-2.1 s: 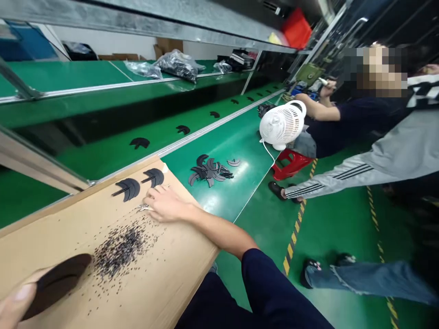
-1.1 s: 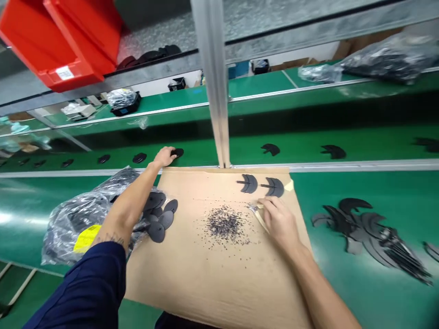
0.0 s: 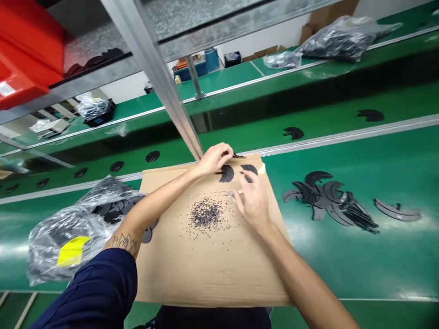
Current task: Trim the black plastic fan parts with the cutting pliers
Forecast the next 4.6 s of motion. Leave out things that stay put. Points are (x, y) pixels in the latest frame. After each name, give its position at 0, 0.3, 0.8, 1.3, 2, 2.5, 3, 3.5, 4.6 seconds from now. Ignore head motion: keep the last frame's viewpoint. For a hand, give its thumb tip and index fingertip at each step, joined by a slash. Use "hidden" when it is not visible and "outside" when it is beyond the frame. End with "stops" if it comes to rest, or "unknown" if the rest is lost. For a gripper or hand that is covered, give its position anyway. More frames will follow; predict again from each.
black crescent fan part: (232, 155) (223, 199) (207, 201) (204, 215) (203, 222) (201, 223) (197, 228) (196, 232) (193, 232)
black plastic oval disc: (148, 217) (148, 217) (142, 214) (178, 214) (180, 218) (180, 219) (176, 224) (176, 227) (177, 227)
left hand: (230, 154)/(231, 157) (206, 202)/(208, 200) (146, 208)/(149, 203) (179, 208)/(183, 206) (180, 213)/(184, 206) (183, 219)/(184, 214) (181, 228)/(182, 218) (183, 231)/(183, 218) (179, 230)/(184, 220)
right hand: (235, 189)/(233, 173) (211, 202)/(211, 198) (184, 205)/(190, 199) (182, 215)/(190, 213) (181, 220)/(193, 221) (182, 220)/(195, 222) (184, 225)/(184, 226) (187, 228)/(185, 229) (185, 232)/(185, 230)

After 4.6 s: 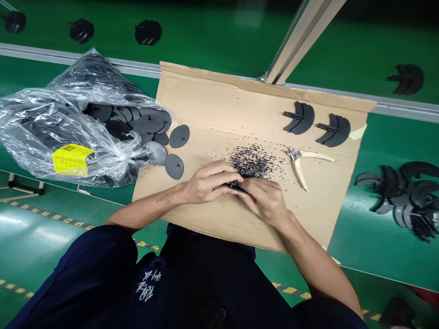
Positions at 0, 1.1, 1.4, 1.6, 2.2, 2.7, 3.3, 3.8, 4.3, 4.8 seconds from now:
cream-handled cutting pliers: (301, 161) (301, 161) (301, 161) (301, 161) (301, 161) (302, 160) (261, 164) (253, 177) (252, 179) (254, 173)
black crescent fan part: (234, 185) (230, 184) (231, 191) (232, 195) (233, 187) (220, 156) (219, 164) (224, 167) (222, 171) (224, 173)
black plastic oval disc: (231, 185) (226, 186) (228, 193) (228, 197) (230, 188) (220, 156) (217, 163) (221, 166) (219, 170) (221, 173)
left hand: (238, 192)/(244, 181) (237, 193)/(243, 182) (235, 184)/(241, 184) (236, 190)/(241, 187) (229, 180)/(245, 181) (224, 148)/(227, 143) (230, 168)/(232, 157) (231, 175)/(234, 164) (231, 180)/(233, 167) (235, 180)/(242, 168)
right hand: (236, 190)/(233, 186) (242, 185)/(242, 179) (244, 186)/(244, 180) (243, 188)/(243, 183) (245, 185)/(251, 189) (295, 169)/(307, 146) (260, 165)/(255, 161) (243, 180)/(246, 165) (243, 180)/(246, 169) (248, 171)/(253, 157)

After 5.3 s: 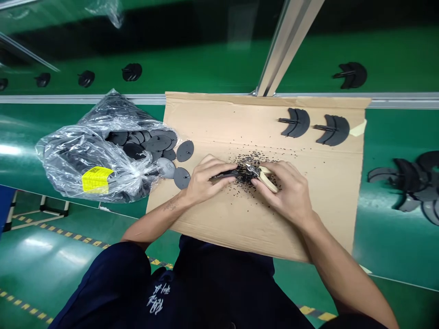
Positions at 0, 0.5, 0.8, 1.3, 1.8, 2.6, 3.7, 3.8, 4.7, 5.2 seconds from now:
cream-handled cutting pliers: (263, 176) (250, 209) (260, 196) (264, 182) (262, 186) (262, 187) (314, 174) stops
black crescent fan part: (226, 175) (242, 186) (236, 185) (239, 183) (239, 185) (241, 191) (217, 73) (229, 73) (186, 72) (186, 72)
black crescent fan part: (353, 75) (353, 75) (353, 75) (353, 75) (353, 75) (353, 75) (353, 75) (353, 75) (367, 163) (250, 205)
black plastic oval disc: (224, 175) (240, 187) (234, 186) (236, 183) (236, 185) (238, 191) (217, 73) (229, 73) (186, 72) (186, 72)
left hand: (236, 179)/(239, 166) (237, 185)/(246, 179) (236, 185)/(241, 178) (229, 180)/(243, 174) (233, 184)/(244, 178) (238, 192)/(246, 183) (214, 83)/(214, 78) (228, 92)/(223, 94) (304, 146)/(310, 144) (211, 162)/(213, 163)
right hand: (251, 179)/(256, 167) (247, 197)/(242, 193) (252, 191)/(248, 183) (262, 178)/(255, 171) (257, 180)/(254, 173) (260, 181)/(254, 181) (317, 177)/(315, 167) (314, 178)/(315, 169) (316, 180)/(366, 152) (247, 176)/(246, 177)

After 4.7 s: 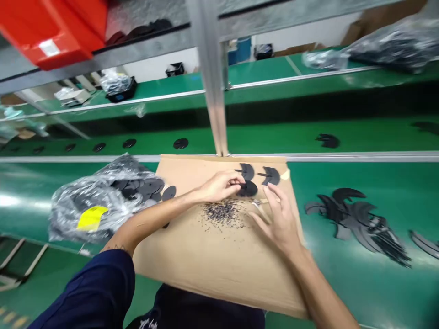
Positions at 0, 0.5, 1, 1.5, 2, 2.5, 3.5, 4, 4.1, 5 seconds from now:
black crescent fan part: (247, 188) (206, 207) (211, 205) (217, 207) (208, 212) (209, 213) (207, 215) (204, 215) (204, 215) (198, 217)
black plastic oval disc: (169, 194) (172, 188) (198, 201) (210, 208) (209, 213) (212, 218) (213, 222) (211, 221) (211, 222) (205, 224)
left hand: (240, 184)/(244, 183) (182, 198)/(185, 199) (184, 197)/(186, 197) (197, 195)/(204, 197) (198, 203)/(196, 203) (201, 208)/(203, 203) (200, 213)/(205, 204) (200, 215)/(202, 206) (201, 216)/(202, 206) (200, 219)/(201, 209)
right hand: (251, 207)/(260, 185) (199, 204)/(204, 207) (203, 201)/(206, 198) (205, 203)/(208, 201) (200, 208)/(205, 209) (199, 209)/(207, 211) (202, 212)/(212, 222) (202, 216)/(200, 215) (202, 216)/(200, 216) (201, 220)/(198, 218)

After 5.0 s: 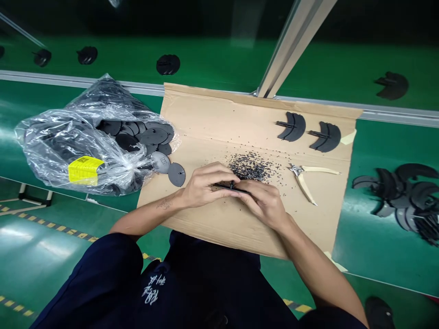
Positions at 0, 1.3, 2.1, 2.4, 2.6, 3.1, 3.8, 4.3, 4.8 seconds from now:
cream-handled cutting pliers: (306, 176) (306, 176) (306, 176) (306, 176) (306, 176) (306, 176) (304, 177) (262, 169) (252, 182)
black crescent fan part: (230, 186) (231, 188) (229, 204) (227, 205) (227, 204) (223, 203) (221, 168) (219, 168) (221, 172)
black plastic oval disc: (226, 186) (227, 188) (225, 206) (224, 206) (224, 205) (220, 204) (218, 168) (215, 168) (218, 171)
left hand: (239, 192)/(241, 180) (238, 194)/(241, 188) (236, 200)/(239, 198) (236, 202)/(238, 199) (236, 200)/(238, 198) (236, 201)/(236, 199) (227, 175)/(233, 166) (229, 174)/(231, 163) (231, 181)/(235, 169)
right hand: (237, 191)/(231, 188) (235, 195)/(232, 192) (239, 200)/(236, 192) (237, 201)/(235, 199) (237, 202)/(237, 199) (236, 204)/(236, 202) (301, 185)/(305, 164) (259, 171)/(254, 161) (246, 186)/(244, 167)

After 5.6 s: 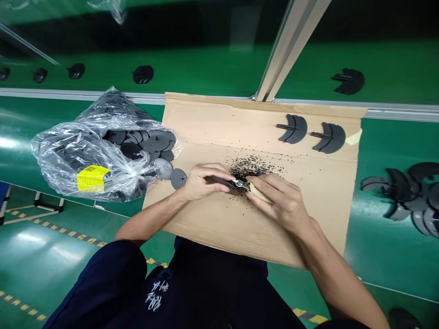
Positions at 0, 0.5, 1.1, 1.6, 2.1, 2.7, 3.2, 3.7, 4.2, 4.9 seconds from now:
cream-handled cutting pliers: (252, 189) (252, 183) (253, 197) (265, 185) (260, 189) (258, 189) (266, 191) (298, 200) (316, 193) (315, 185)
black crescent fan part: (222, 182) (226, 182) (232, 184) (235, 187) (237, 189) (237, 188) (240, 193) hidden hidden (276, 87)
black plastic oval disc: (219, 181) (224, 182) (230, 184) (232, 186) (234, 189) (234, 188) (234, 192) hidden hidden hidden
left hand: (232, 193)/(235, 180) (235, 186)/(239, 174) (237, 189)/(238, 181) (227, 180)/(240, 177) (230, 183)/(242, 180) (231, 188)/(244, 181) (235, 196)/(245, 187) unknown
right hand: (247, 192)/(243, 177) (246, 182)/(249, 170) (246, 191)/(244, 185) (265, 181)/(256, 168) (257, 184)/(251, 173) (256, 184)/(249, 173) (259, 187)/(251, 182) (275, 193)/(284, 180) (294, 190)/(302, 182) (294, 181)/(300, 172)

